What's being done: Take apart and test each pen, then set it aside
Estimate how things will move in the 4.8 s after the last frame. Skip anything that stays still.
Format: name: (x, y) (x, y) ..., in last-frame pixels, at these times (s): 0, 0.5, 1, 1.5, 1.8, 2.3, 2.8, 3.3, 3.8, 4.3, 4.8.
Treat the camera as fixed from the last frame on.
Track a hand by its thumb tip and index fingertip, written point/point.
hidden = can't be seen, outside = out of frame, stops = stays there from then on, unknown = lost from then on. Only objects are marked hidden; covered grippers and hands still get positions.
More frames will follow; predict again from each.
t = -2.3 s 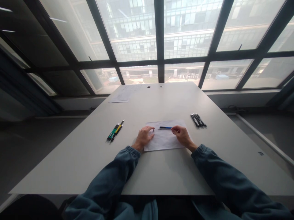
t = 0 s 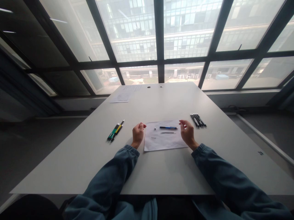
tiny pen spring: (154, 137) (154, 137) (154, 136) (154, 135) (154, 130) (155, 130) (157, 131) (158, 131) (159, 134) (161, 129) (162, 128)
left hand: (142, 123)/(146, 127) (156, 133)/(156, 130) (155, 136)/(155, 136) (154, 136)/(155, 136) (154, 131)/(155, 132) (155, 130)/(155, 131) (156, 131)/(157, 132) (157, 132)/(157, 133) (159, 134)/(159, 133) (152, 126)/(154, 125) (153, 131)/(158, 130)
right hand: (182, 123)/(179, 122) (176, 128)/(174, 128) (173, 132)/(172, 131) (174, 132)/(173, 134) (174, 129)/(172, 130) (173, 129)/(171, 132) (172, 130)/(171, 132) (171, 131)/(171, 133) (169, 134)/(168, 134) (171, 131)/(170, 133) (172, 130)/(171, 131)

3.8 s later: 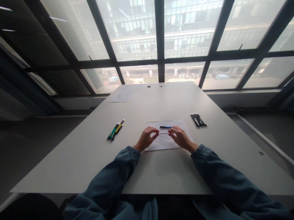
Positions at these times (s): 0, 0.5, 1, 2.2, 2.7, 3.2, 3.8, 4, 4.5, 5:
blue pen barrel with black grip: (167, 127) (167, 127) (167, 127) (167, 127) (167, 127) (167, 127) (167, 127) (167, 127) (169, 130) (173, 124)
thin ink refill: (164, 134) (165, 130) (166, 128) (164, 131) (164, 132) (163, 133) (163, 131) (158, 126) (156, 125) (155, 125)
tiny pen spring: (159, 134) (161, 129) (162, 128) hidden hidden hidden hidden hidden hidden hidden
left hand: (159, 134)/(159, 133) (152, 126)/(154, 125) (153, 131)/(158, 130) (159, 132)/(158, 126) (160, 133)/(161, 132) (160, 134)/(161, 133) (158, 133)/(159, 133) (154, 129)/(155, 129) (152, 128)/(153, 129) (151, 128)/(152, 128)
right hand: (169, 134)/(168, 134) (171, 132)/(170, 133) (172, 130)/(171, 132) (170, 131)/(169, 133) (170, 132)/(169, 134) (169, 133)/(169, 135) (173, 128)/(169, 126) (176, 128)/(172, 124) (172, 133)/(172, 131) (178, 125)/(176, 125)

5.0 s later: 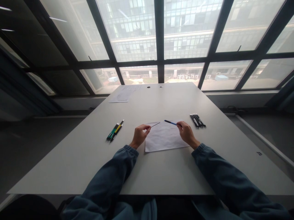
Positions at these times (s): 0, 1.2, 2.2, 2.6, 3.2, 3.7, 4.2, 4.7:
blue pen barrel with black grip: (173, 123) (171, 125) (165, 130) (165, 130) (164, 132) stops
left hand: (150, 128)/(151, 128) (152, 129)/(153, 130) (156, 132)/(157, 132) (157, 132)/(157, 130) (156, 131)/(154, 126) (155, 130)/(155, 128) stops
right hand: (178, 125)/(176, 125) (178, 126)/(175, 126) (172, 129)/(170, 130) (171, 130)/(169, 131) (169, 134)/(168, 134) (167, 137)/(165, 137) stops

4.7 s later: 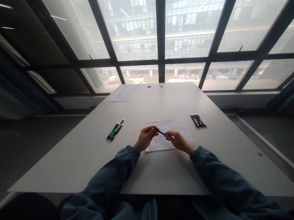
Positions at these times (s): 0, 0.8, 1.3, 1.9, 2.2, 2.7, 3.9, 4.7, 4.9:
right hand: (166, 135)/(165, 139) (168, 134)/(168, 139) (166, 135)/(167, 135) (169, 133)/(166, 135) (168, 134)/(166, 136) (167, 134)/(165, 137) (166, 137)/(163, 133) (168, 134)/(166, 133) (169, 132)/(167, 137)

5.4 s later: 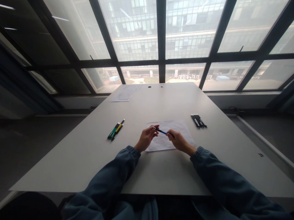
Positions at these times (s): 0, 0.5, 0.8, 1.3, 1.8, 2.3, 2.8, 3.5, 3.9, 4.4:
left hand: (156, 129)/(159, 126) (154, 128)/(153, 129) (155, 130)/(154, 124) (155, 129)/(154, 130) (155, 129)/(154, 127) (157, 131)/(156, 127) (157, 130)/(156, 127) (156, 130)/(154, 130) (155, 130)/(154, 129) (156, 130)/(155, 127)

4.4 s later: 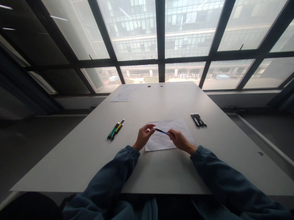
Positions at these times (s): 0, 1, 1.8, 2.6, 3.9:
blue pen barrel with black grip: (164, 133) (164, 134) (165, 132) (166, 130) (179, 126)
small pen tip cone: (155, 128) (155, 130) (155, 130) (157, 132) (168, 130)
left hand: (155, 129)/(155, 127) (156, 130)/(155, 131) (156, 131)/(156, 130) (159, 132)/(158, 134) (154, 131)/(155, 127)
right hand: (168, 134)/(168, 137) (168, 135)/(169, 139) (169, 133)/(170, 137) (174, 126)/(170, 125) (179, 123)/(181, 124)

